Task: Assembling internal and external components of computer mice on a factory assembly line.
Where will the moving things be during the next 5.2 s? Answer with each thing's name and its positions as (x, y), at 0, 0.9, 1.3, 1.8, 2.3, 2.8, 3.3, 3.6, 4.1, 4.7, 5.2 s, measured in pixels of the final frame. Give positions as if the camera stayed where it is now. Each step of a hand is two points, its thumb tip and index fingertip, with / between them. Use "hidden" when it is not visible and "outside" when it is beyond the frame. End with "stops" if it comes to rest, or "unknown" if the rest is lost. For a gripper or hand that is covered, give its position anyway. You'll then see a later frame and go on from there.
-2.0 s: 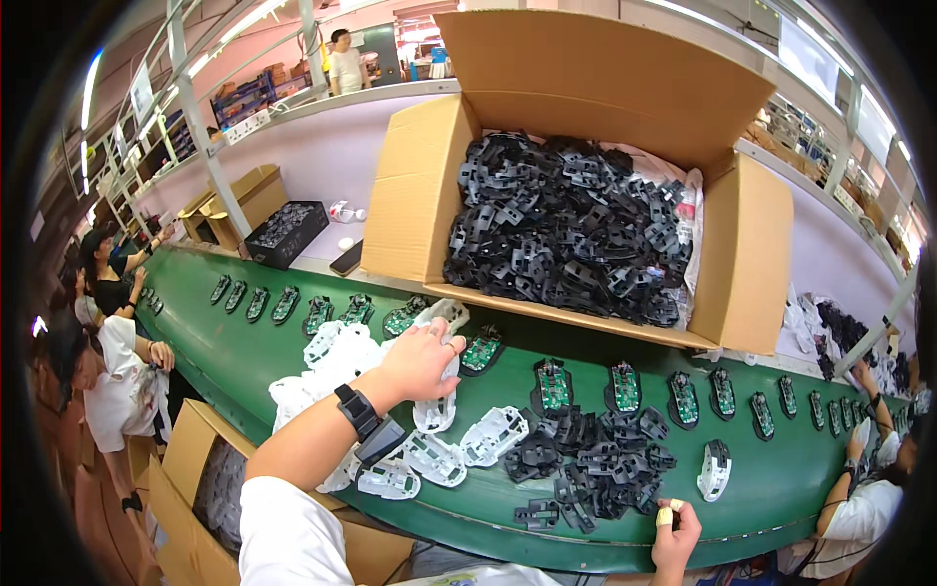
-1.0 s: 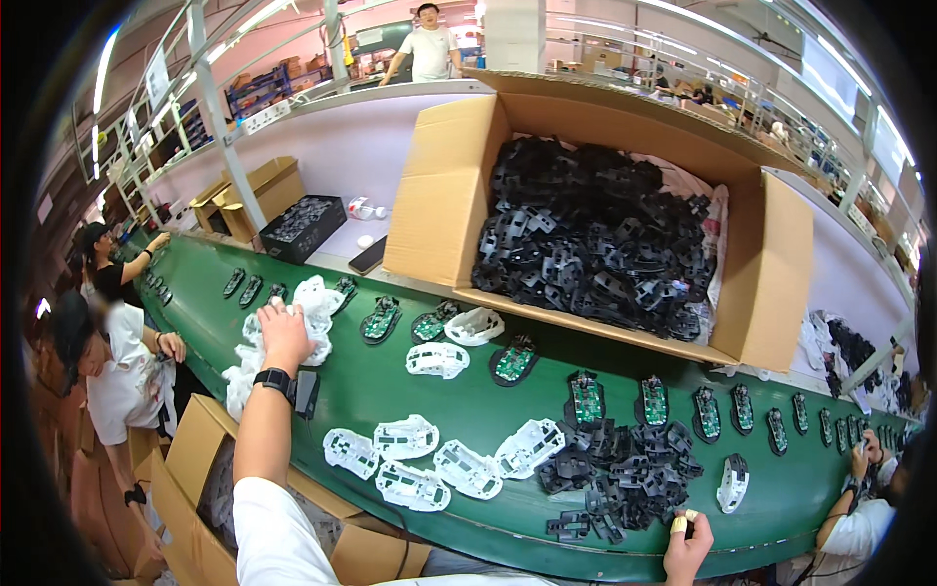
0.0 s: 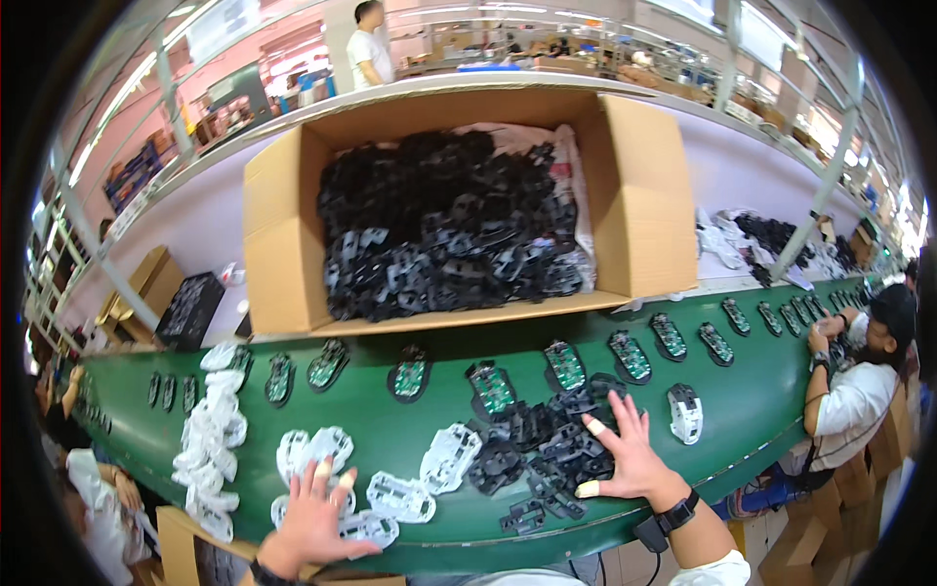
pile of black button plates: (549, 451) (467, 467) (363, 456) (361, 430) stops
white mouse shell: hidden hidden hidden (262, 459) (476, 513) (371, 508) (408, 446) (453, 414) (472, 467) (486, 455) (477, 453)
black button plate: hidden hidden hidden hidden hidden (485, 394) (492, 390) (498, 423) (549, 430) (519, 437) (514, 444)
left hand: (377, 551)/(349, 477) (429, 525)/(419, 469) (321, 487)/(306, 442) (276, 472)/(260, 439) (476, 531)/(491, 504) (374, 520)/(388, 501) (423, 460)/(405, 408) (467, 430)/(451, 381) (478, 488)/(471, 456) (490, 467)/(485, 432) (486, 468)/(476, 430)
right hand: (579, 494)/(584, 421) (488, 531)/(480, 459) (377, 520)/(365, 450) (598, 373)/(590, 350) (553, 447)/(560, 401) (428, 504)/(407, 450) (496, 414)/(485, 395) (510, 433)/(496, 426) (544, 441)/(554, 406) (526, 439)/(511, 407) (533, 449)/(509, 410)

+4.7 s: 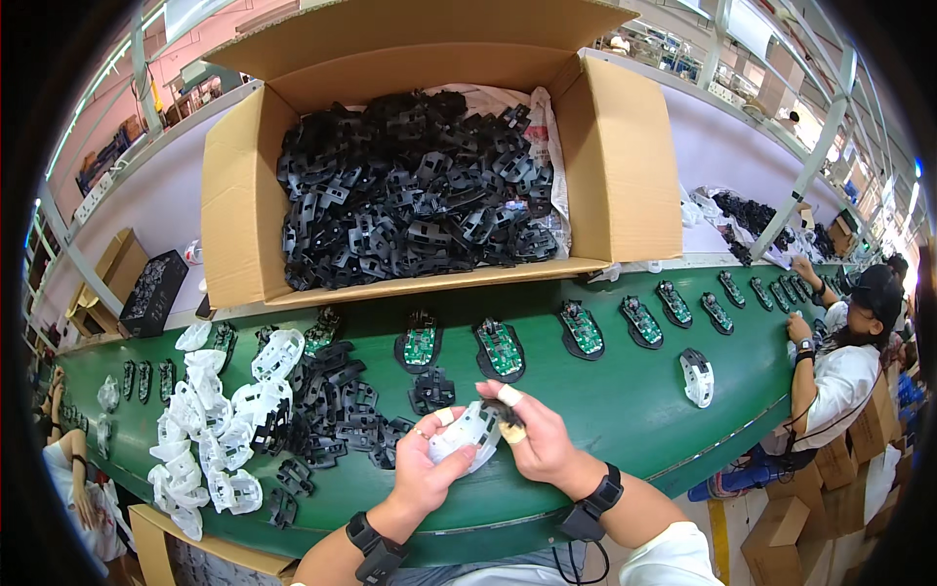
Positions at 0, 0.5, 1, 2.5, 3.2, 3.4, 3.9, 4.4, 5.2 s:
pile of black button plates: (331, 412) (331, 412) (331, 412) (386, 416) stops
white mouse shell: (466, 435) (454, 433) (460, 444) (565, 432) (628, 421) stops
black button plate: (502, 415) (496, 422) (489, 434) (550, 407) (619, 398) stops
white mouse shell: hidden hidden hidden hidden (308, 408) (308, 408) (320, 412) (384, 407) (441, 458)
black button plate: hidden hidden hidden (457, 391) (455, 413) (493, 399) (518, 399) (500, 404) (467, 449)
white mouse shell: (278, 355) (278, 355) (278, 355) (278, 355) (278, 355) (289, 360) (302, 346) stops
left hand: (471, 448)/(464, 410) (466, 449)/(455, 408) (475, 461)/(463, 421) (369, 384)/(353, 359) (313, 370)/(293, 382) (300, 355)/(282, 357) (343, 419)/(321, 399) (350, 390)/(360, 394) (476, 478)/(435, 460)
right hand: (510, 416)/(493, 380) (517, 428)/(491, 383) (477, 466)/(471, 407) (562, 391)/(567, 391) (476, 414)/(470, 397) (497, 389)/(490, 373) (513, 419)/(516, 380) (492, 434)/(504, 371) (457, 483)/(453, 436)

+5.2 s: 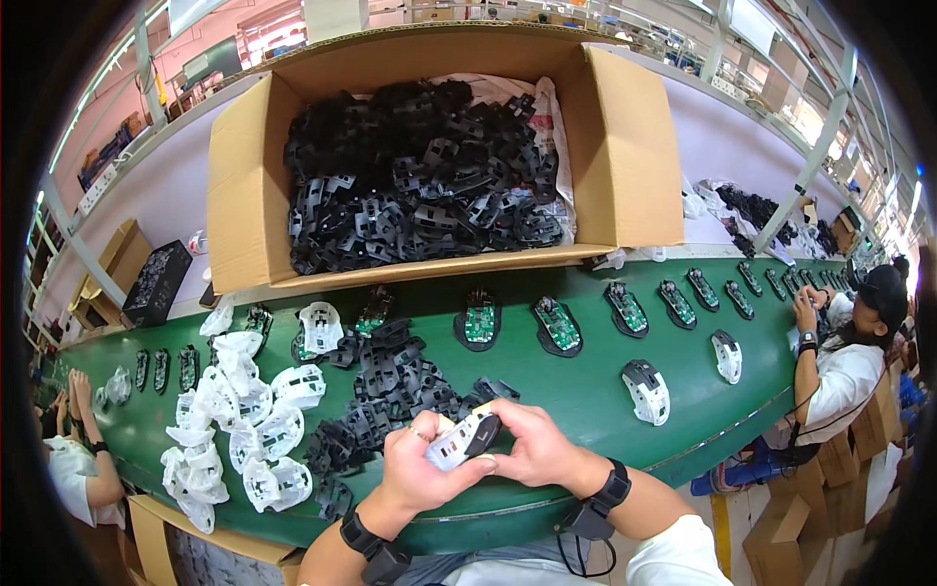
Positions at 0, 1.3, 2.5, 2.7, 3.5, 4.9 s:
pile of white mouse shells: (228, 432) (218, 436) (169, 432) (171, 433) stops
pile of black button plates: (392, 403) (392, 403) (392, 403) (392, 403) (392, 403) (412, 431)
white mouse shell: (458, 441) (603, 398) stops
black button plate: (483, 434) (592, 378) stops
white mouse shell: hidden hidden (283, 458) (283, 458) (283, 458) (235, 431)
left hand: (492, 463)/(450, 445) (297, 499)/(283, 458) (283, 397)/(264, 354) (275, 452)/(253, 425) (231, 333)/(213, 309) (242, 459)/(231, 447)
right hand: (472, 468)/(468, 421) (510, 396)/(510, 359) (520, 373)/(519, 364) (523, 375)/(520, 364) (526, 364)/(523, 355) (473, 464)/(449, 389)

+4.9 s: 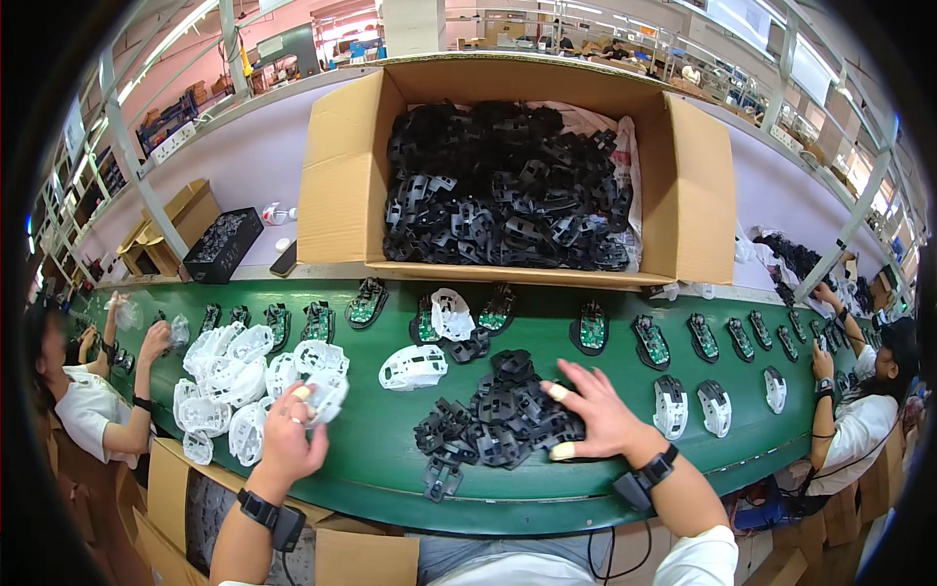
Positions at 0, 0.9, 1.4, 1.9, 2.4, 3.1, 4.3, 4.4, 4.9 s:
pile of black button plates: (498, 420) (438, 396) stops
white mouse shell: (319, 398) (431, 318) (488, 361) (507, 380) (517, 398) (533, 425) (628, 408) stops
black button plate: (470, 347) (471, 355) (529, 371) (582, 385) (548, 402) (554, 433) (633, 387) stops
white mouse shell: (451, 314) (451, 314) (451, 314) (451, 314) (451, 314) (451, 314) (489, 295) (498, 307) (529, 400)
black button plate: hidden hidden hidden hidden (485, 367) (485, 367) (488, 371) (492, 367) (558, 386)
left hand: (317, 427)/(310, 413) (434, 340)/(416, 312) (498, 379)/(485, 353) (509, 385)/(499, 365) (530, 414)/(516, 383) (534, 438)/(537, 409) (483, 314)/(475, 295) (494, 324)/(480, 302) (537, 425)/(509, 407)
right hand: (554, 456)/(544, 385) (485, 378)/(472, 350) (520, 366)/(511, 346) (573, 408)/(578, 371) (536, 426)/(548, 377) (526, 444)/(540, 413) (504, 388)/(492, 364) (508, 378)/(496, 356) (553, 401)/(558, 370)

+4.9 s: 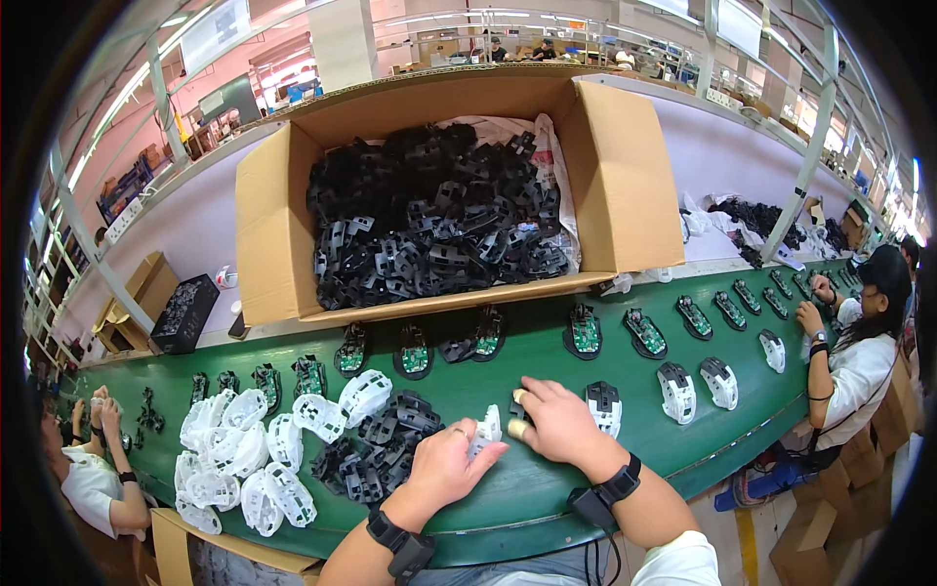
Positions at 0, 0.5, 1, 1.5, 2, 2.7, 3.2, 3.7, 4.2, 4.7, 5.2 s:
white mouse shell: (485, 431) (440, 418) (456, 445) (441, 446) (439, 452) (433, 446) (514, 426) stops
black button plate: (520, 407) (501, 412) (465, 440) (446, 445) (452, 449) (428, 435) (503, 415) stops
white mouse shell: (365, 396) (365, 396) (365, 396) (365, 396) (365, 396) (365, 396) (374, 388) (358, 387) (377, 411) (383, 436) (399, 452)
black button plate: hidden (444, 375) (444, 375) (444, 375) (444, 375) (444, 375) (441, 377) (475, 410) (478, 416) (403, 429) (421, 444)
left hand: (504, 452)/(473, 438) (439, 426)/(437, 420) (446, 429)/(451, 443) (444, 432)/(439, 451) (471, 464)/(443, 452) (428, 448)/(418, 427) (386, 405)/(362, 373) (392, 398)/(348, 364) (399, 421)/(387, 386) (420, 449)/(404, 411) (438, 476)/(414, 429)
right hand: (520, 423)/(519, 390) (499, 442)/(508, 386) (479, 470)/(480, 419) (467, 469)/(461, 418) (452, 476)/(454, 426) (472, 446)/(469, 431) (470, 395)/(462, 373) (488, 403)/(500, 399) (470, 435)/(477, 398) (418, 465)/(416, 402) (419, 474)/(421, 439)

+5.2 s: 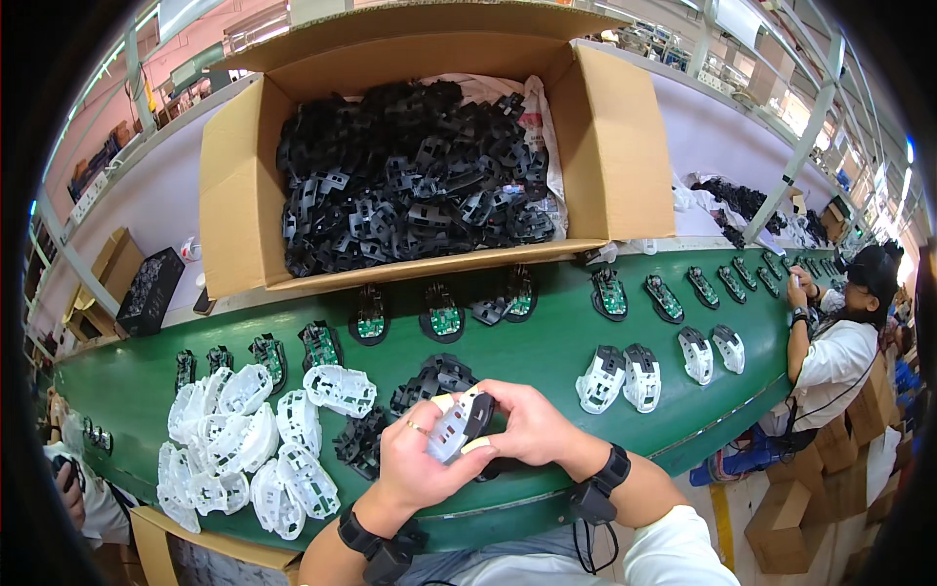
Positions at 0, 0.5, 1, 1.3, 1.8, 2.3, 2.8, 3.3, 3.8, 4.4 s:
white mouse shell: (454, 426) (439, 442) (559, 387) (564, 385) (573, 380) stops
black button plate: (479, 415) (457, 444) (542, 361) (553, 360) (572, 357) stops
white mouse shell: (340, 390) (340, 390) (340, 390) (349, 390) (348, 359) (368, 379) (399, 390) (413, 412) (413, 432) (388, 449)
black button plate: (489, 309) (489, 309) (489, 309) (488, 310) (460, 364) (475, 355) (473, 364) (441, 396) (435, 421) (405, 453)
left hand: (490, 449)/(460, 399) (440, 446)/(433, 416) (368, 394)/(353, 348) (355, 416)/(334, 377) (360, 377)/(340, 351) (395, 387)/(365, 360) (411, 407)/(388, 354) (424, 425)/(411, 377) (455, 468)/(425, 393) (403, 449)/(392, 439)
right hand: (464, 450)/(459, 410) (460, 452)/(449, 417) (549, 348)/(549, 341) (506, 332)/(507, 298) (474, 368)/(478, 351) (494, 375)/(480, 356) (470, 383)/(489, 364) (456, 417)/(458, 378) (434, 453)/(426, 408) (427, 465)/(415, 440)

